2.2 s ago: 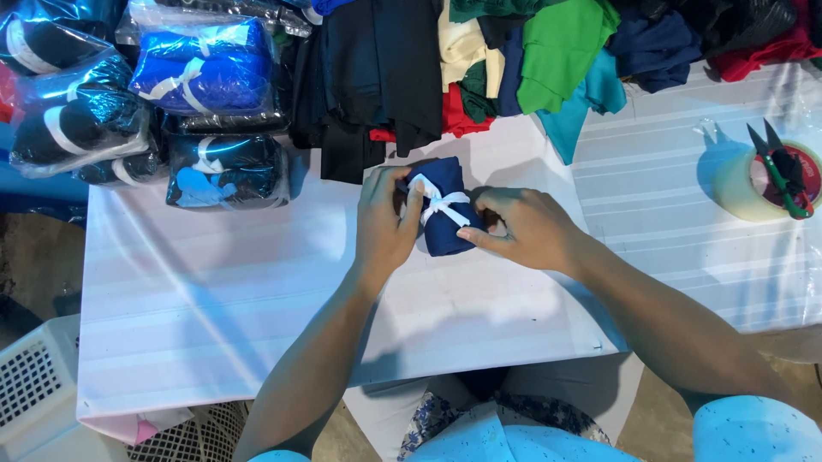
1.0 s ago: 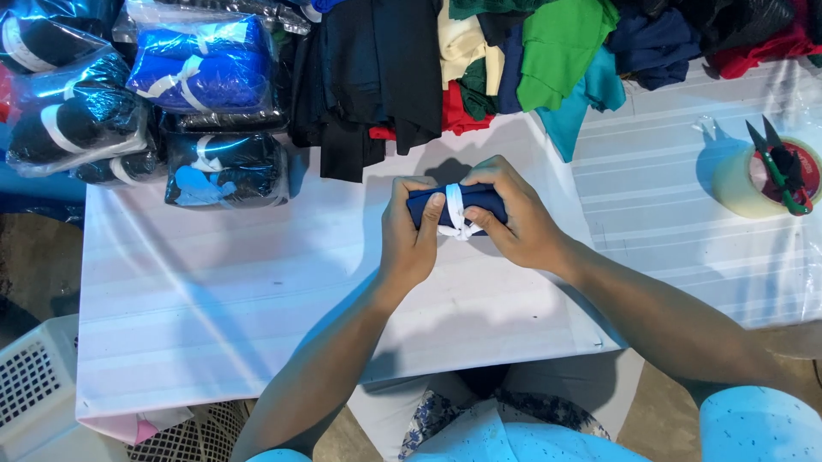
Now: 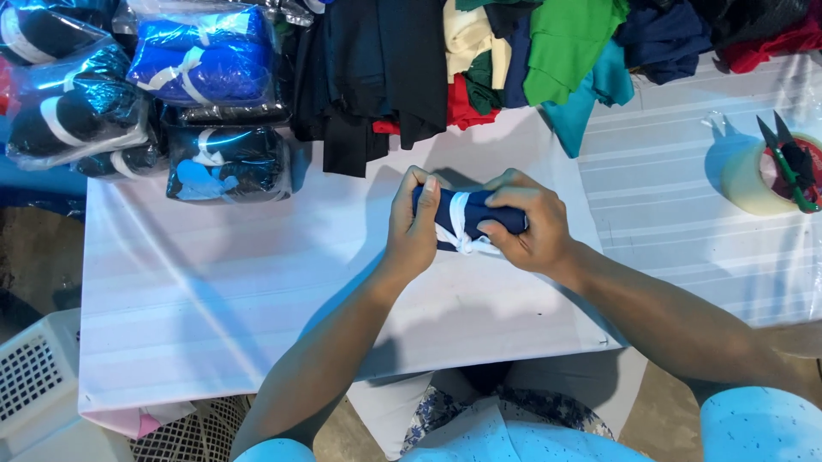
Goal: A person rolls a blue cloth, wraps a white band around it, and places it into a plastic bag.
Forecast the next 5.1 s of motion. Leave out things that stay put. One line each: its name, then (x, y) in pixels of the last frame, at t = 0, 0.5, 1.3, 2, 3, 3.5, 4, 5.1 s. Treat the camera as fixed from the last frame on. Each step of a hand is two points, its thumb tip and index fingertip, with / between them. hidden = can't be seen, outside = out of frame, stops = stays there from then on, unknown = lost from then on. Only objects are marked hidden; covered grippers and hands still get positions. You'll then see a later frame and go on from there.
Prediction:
navy cloth roll with white band: (467, 218) (465, 224) (460, 218) (469, 196) (467, 197) stops
left hand: (433, 178)/(446, 203) (429, 199)/(437, 223) (415, 186)/(429, 214) (435, 186)/(445, 179) (467, 220)/(456, 163) (458, 217)/(459, 178) (446, 209)/(452, 197) (442, 194)/(449, 177)
right hand: (482, 224)/(490, 200) (483, 165)/(459, 190) (489, 168)/(467, 181) (495, 182)/(486, 154) (499, 161)/(474, 164) (480, 203)/(482, 148) (495, 192)/(489, 191) (478, 186)/(478, 169)

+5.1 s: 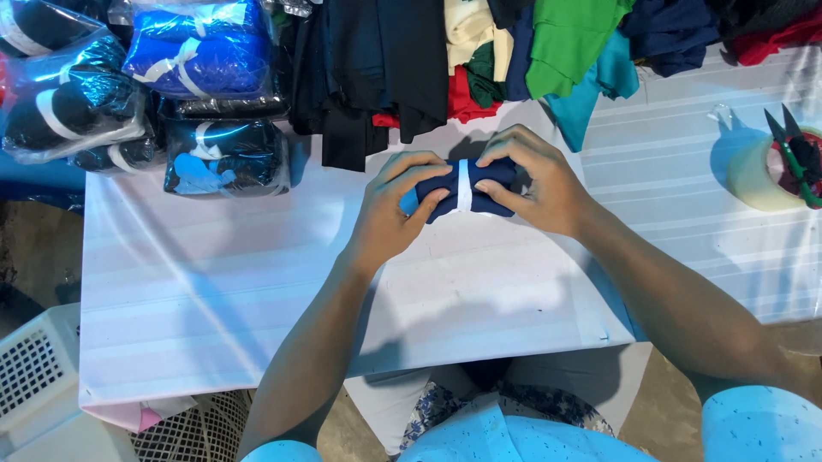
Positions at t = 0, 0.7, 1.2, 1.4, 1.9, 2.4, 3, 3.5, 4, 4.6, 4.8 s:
navy cloth roll with white band: (464, 187) (462, 183) (458, 186) (449, 193) (462, 220) (458, 215) (458, 186) (468, 189) (464, 200) (460, 205) (471, 196)
left hand: (442, 189)/(449, 172) (443, 197)/(447, 186) (425, 177)/(441, 166) (408, 169)/(431, 167) (426, 184)/(446, 210) (413, 169)/(410, 149) (405, 168)/(438, 156) (462, 197)/(445, 157) (473, 206)/(467, 186) (472, 206)/(461, 190) (462, 195)/(458, 162)
right hand: (479, 182)/(479, 165) (479, 195)/(480, 178) (482, 179)/(475, 160) (477, 177)/(464, 167) (471, 170)/(473, 206) (485, 163)/(486, 196) (486, 189)/(509, 157) (511, 159)/(508, 148) (504, 166)/(492, 167) (499, 165)/(490, 166) (535, 141)/(502, 150)

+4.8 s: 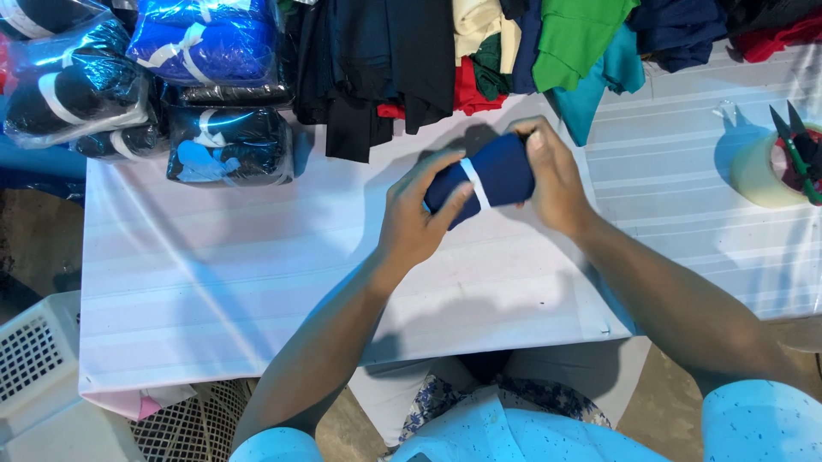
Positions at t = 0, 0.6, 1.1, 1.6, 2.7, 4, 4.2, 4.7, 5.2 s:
navy cloth roll with white band: (479, 181) (496, 213) (547, 216) (610, 227) (610, 227) (610, 227) (610, 227) (610, 227) (546, 215)
clear plastic bag: hidden hidden hidden outside outside outside (618, 245) (387, 297) (377, 295)
left hand: (464, 186)/(461, 153) (497, 226)/(495, 163) (532, 257)/(529, 158) (598, 263)/(600, 151) outside (696, 212)/(742, 206) (470, 271)/(521, 255) (294, 349)/(285, 320) (332, 339)/(314, 272)
right hand: (538, 133)/(504, 142) (505, 144)/(489, 142) (539, 208)/(535, 160) (813, 204)/outside outside outside (702, 337)/(706, 305) (483, 385)/(455, 348) (499, 241)/(514, 180)

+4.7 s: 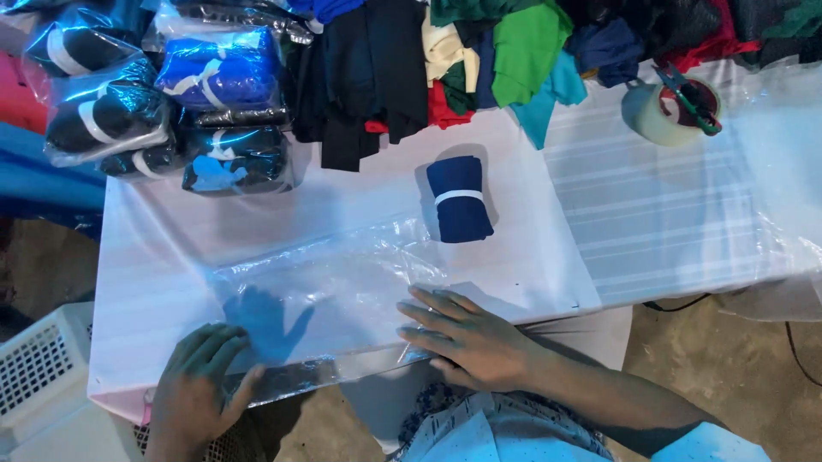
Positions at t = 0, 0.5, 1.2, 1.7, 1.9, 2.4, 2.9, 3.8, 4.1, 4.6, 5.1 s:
navy cloth roll with white band: (459, 199) (444, 203) (370, 232) (460, 172) (482, 164) (529, 148) stops
clear plastic bag: (334, 302) (325, 302) (417, 231) (392, 252) (398, 248) (384, 248) (353, 241) (330, 224) (327, 220) (338, 217) (359, 223)
left hand: (261, 368)/(251, 345) (294, 351)/(269, 294) (393, 291)/(357, 241) (381, 291)/(346, 239) (373, 287)/(345, 238) (360, 268)/(349, 214) (467, 273)/(470, 232) (387, 221)/(400, 183) (384, 220)/(393, 179) (408, 238)/(425, 203) (462, 273)/(491, 254)
right hand: (432, 363)/(400, 334) (426, 237)/(425, 185) (371, 261)/(355, 226) (461, 200)/(445, 164) (478, 190)/(465, 147) (490, 191)/(488, 166) (429, 174)/(416, 178) (441, 189)/(430, 198) (434, 218)/(419, 218) (441, 186)/(437, 214) (442, 243)/(429, 232)

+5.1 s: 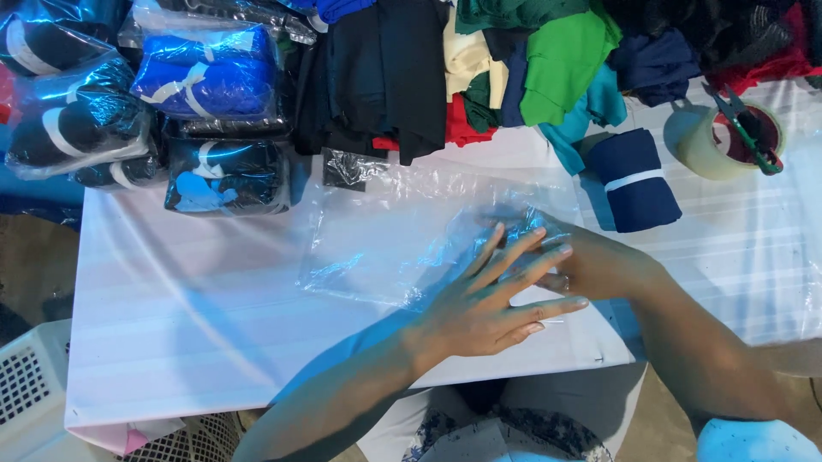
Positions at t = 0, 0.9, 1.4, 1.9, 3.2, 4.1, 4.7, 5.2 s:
clear plastic bag: (430, 234) (489, 252) (514, 250) (461, 235) (367, 194) (372, 175) (329, 164) (313, 164)
left hand: (545, 319)/(586, 307) (375, 284)/(345, 216) (394, 233)/(438, 206) (419, 222)/(430, 197) (373, 274)/(354, 150) (359, 243)/(352, 147) (329, 214)/(308, 143) (307, 210)/(288, 149)
right hand: (513, 271)/(498, 252) (470, 262)/(452, 203) (487, 268)/(516, 192) (469, 287)/(478, 193) (437, 294)/(427, 193) (426, 271)/(427, 193) (507, 266)/(502, 202) (612, 192)/(723, 121)

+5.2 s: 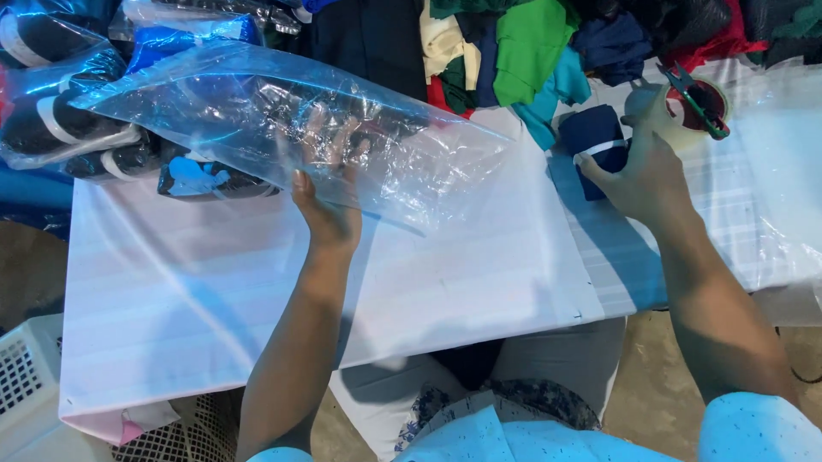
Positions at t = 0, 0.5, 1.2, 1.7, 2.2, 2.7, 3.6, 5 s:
navy cloth roll with white band: (597, 150) (532, 203) (507, 221) (501, 214) (471, 208) (460, 206) (432, 193) (400, 215)
clear plastic bag: (302, 135) (304, 138) (308, 140) (322, 144) (375, 159) (418, 178) (475, 203) (509, 242)
left hand: (298, 174)/(277, 124) (290, 176)/(266, 130) (282, 186)/(299, 121) (316, 212)/(296, 129) (419, 266)/(362, 109) (457, 282)/(419, 127) (326, 158)/(384, 137) (410, 229)/(412, 177)
right hand: (578, 156)/(669, 84) (523, 229)/(518, 164) (518, 229)/(495, 185) (531, 209)/(501, 171) (503, 225)/(482, 190) (486, 238)/(471, 179) (460, 242)/(451, 190) (439, 244)/(402, 213)

